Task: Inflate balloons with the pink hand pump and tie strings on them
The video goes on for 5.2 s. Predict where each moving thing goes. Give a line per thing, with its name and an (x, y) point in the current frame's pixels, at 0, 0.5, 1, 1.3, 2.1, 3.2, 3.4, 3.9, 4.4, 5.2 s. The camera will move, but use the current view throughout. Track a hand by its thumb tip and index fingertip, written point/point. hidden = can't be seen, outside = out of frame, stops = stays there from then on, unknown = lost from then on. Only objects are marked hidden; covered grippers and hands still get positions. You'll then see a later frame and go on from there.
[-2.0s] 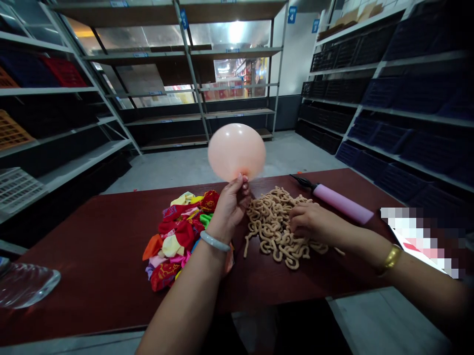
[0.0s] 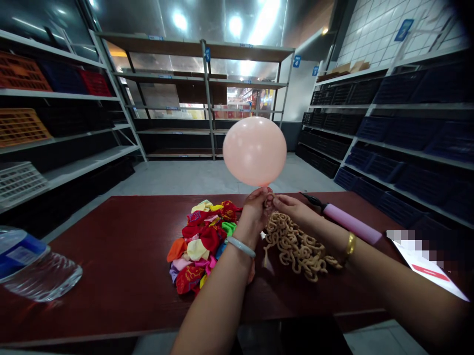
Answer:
pale pink inflated balloon: (255, 152) (263, 163) (255, 161) (299, 150) (274, 166) (281, 155) (284, 168) (278, 154) (276, 161) (273, 161)
piece of tan string: (270, 204) (267, 194) (256, 195) (266, 192) (274, 194) (277, 201) (278, 202) (282, 202) stops
right hand: (274, 199)/(274, 205) (249, 176)/(257, 186) (267, 199)/(269, 204) (263, 198)/(268, 195) (281, 191)/(277, 199) (281, 200)/(282, 199) (282, 198)/(283, 199) (286, 196)/(287, 198) (287, 198)/(286, 198) (285, 195)/(287, 194)

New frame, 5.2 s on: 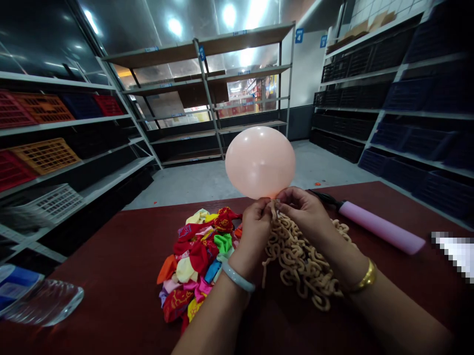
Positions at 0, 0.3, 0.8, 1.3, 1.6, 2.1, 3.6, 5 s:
pale pink inflated balloon: (260, 163) (262, 155) (263, 154) (272, 151) (261, 162) (274, 160) hidden hidden
piece of tan string: (273, 209) (271, 211) (274, 210) (273, 212) (287, 210) (273, 213) hidden hidden
orange Hello Kitty balloon: hidden hidden hidden (240, 232) (240, 232) (240, 232) (268, 203) (219, 197)
pink hand pump with black nozzle: (375, 225) (375, 225) (375, 225) (375, 225) (375, 225) (375, 225) hidden (286, 208)
left hand: (274, 205)/(279, 208) (274, 207)/(278, 210) (273, 202)/(278, 205) (270, 203)/(276, 209) (282, 209)/(285, 219) (271, 206)/(277, 210) (263, 200)/(272, 204) (218, 191)/(224, 193)
right hand: (276, 204)/(280, 202) (275, 207)/(279, 205) (277, 204)/(284, 208) (274, 204)/(277, 204) (285, 193)/(287, 198) (269, 203)/(271, 208) (268, 195)/(267, 199) (281, 217)/(275, 197)

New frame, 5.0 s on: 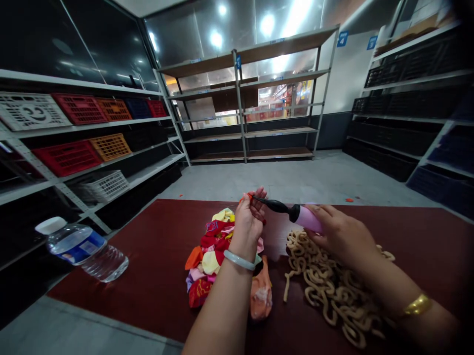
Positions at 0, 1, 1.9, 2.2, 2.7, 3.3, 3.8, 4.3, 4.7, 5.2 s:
orange Hello Kitty balloon: (248, 199) (256, 203) (249, 196) (266, 198) (265, 202) (250, 212) (250, 216) (201, 205) (208, 201) (183, 207)
pink hand pump with black nozzle: (318, 221) (324, 227) (329, 227) (332, 226) (334, 228) (318, 237) (316, 241) (332, 246) (299, 229) (310, 222)
left hand: (247, 193)/(253, 196) (267, 196)/(268, 195) (276, 196)/(262, 185) (281, 196)/(279, 189) (288, 198)/(288, 201) (261, 195)/(272, 208) (264, 197)/(274, 218) (228, 187)/(236, 208) (235, 190)/(245, 209) (216, 187)/(226, 207)
right hand: (310, 229)/(306, 207) (317, 235)/(312, 211) (320, 234)/(314, 210) (320, 232)/(315, 208) (320, 232)/(316, 208) (309, 241)/(305, 219) (304, 240)/(304, 224) (313, 248)/(318, 234) (280, 227)/(285, 219) (292, 225)/(292, 210)

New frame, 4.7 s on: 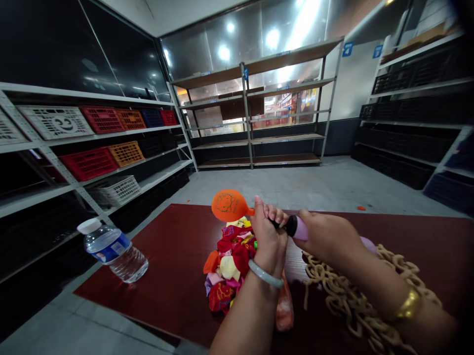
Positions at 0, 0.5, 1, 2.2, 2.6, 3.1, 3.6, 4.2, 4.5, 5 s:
orange Hello Kitty balloon: (230, 205) (208, 210) (235, 204) (233, 212) (200, 215) (229, 217) (202, 219) (233, 215) (211, 214) (243, 218)
pink hand pump with black nozzle: (320, 234) (329, 227) (327, 239) (327, 236) (344, 232) (333, 238) (347, 230) (335, 232) (355, 219) (340, 233)
left hand: (255, 195)/(265, 214) (238, 192)/(247, 211) (270, 196)/(277, 218) (263, 197)/(273, 217) (224, 194)/(238, 212) (266, 197)/(279, 222) (233, 195)/(242, 212) (268, 197)/(278, 219) (241, 192)/(249, 210) (276, 202)/(284, 220)
right hand: (299, 232)/(303, 224) (310, 230)/(309, 215) (302, 237)/(307, 226) (306, 237)/(309, 228) (319, 237)/(324, 228) (300, 239)/(307, 226) (316, 232)/(321, 220) (306, 232)/(311, 220) (327, 220)/(326, 208) (313, 231)/(316, 221)

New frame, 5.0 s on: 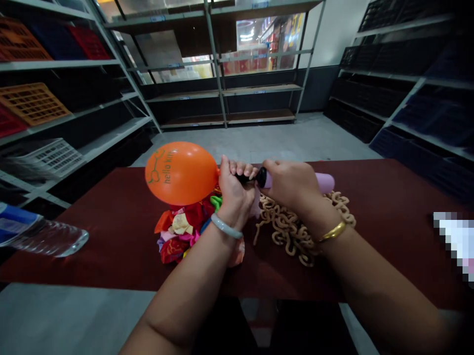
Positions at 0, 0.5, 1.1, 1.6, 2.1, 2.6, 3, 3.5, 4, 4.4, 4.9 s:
orange Hello Kitty balloon: (181, 174) (142, 177) (167, 174) (123, 175) (156, 176) (93, 174) (161, 172) (92, 183) (160, 177) (104, 185) (162, 174)
pink hand pump with black nozzle: (289, 180) (296, 169) (283, 181) (306, 172) (283, 185) (303, 172) (285, 184) (309, 168) (285, 182) (304, 171) (288, 181)
left hand: (224, 152)/(233, 172) (168, 143)/(186, 163) (216, 147)/(228, 169) (181, 146)/(192, 166) (212, 148)/(227, 172) (171, 145)/(190, 167) (217, 153)/(232, 173) (177, 141)/(194, 165) (221, 150)/(233, 172) (171, 144)/(188, 165) (224, 154)/(235, 173)
right hand: (264, 181)/(269, 171) (274, 175)/(276, 160) (258, 182)/(263, 171) (275, 179)/(280, 164) (254, 187)/(259, 173) (272, 178)/(277, 164) (256, 185)/(263, 174) (282, 175)/(283, 161) (258, 184)/(265, 174) (277, 175)/(281, 163) (260, 183)/(266, 174)

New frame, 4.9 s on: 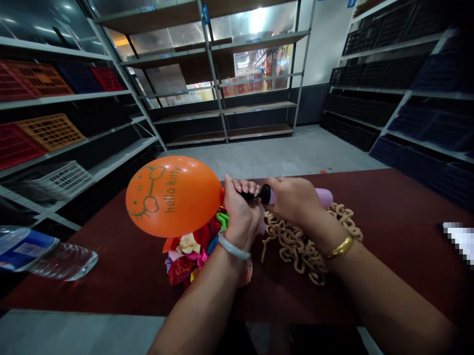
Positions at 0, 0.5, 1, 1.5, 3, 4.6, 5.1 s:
orange Hello Kitty balloon: (174, 196) (105, 212) (165, 190) (113, 213) (167, 189) (168, 178) (199, 152)
pink hand pump with black nozzle: (290, 196) (301, 186) (288, 196) (302, 186) (288, 197) (313, 182) (370, 198)
left hand: (229, 174)/(240, 191) (180, 165)/(194, 185) (229, 170)/(241, 189) (180, 166)/(193, 187) (226, 172)/(237, 192) (217, 170)/(231, 168) (250, 170)/(256, 184)
right hand: (264, 199)/(269, 190) (276, 191)/(279, 179) (260, 198)/(268, 187) (278, 190)/(280, 178) (261, 201)/(266, 191) (291, 187)/(290, 174) (339, 190)/(349, 186)

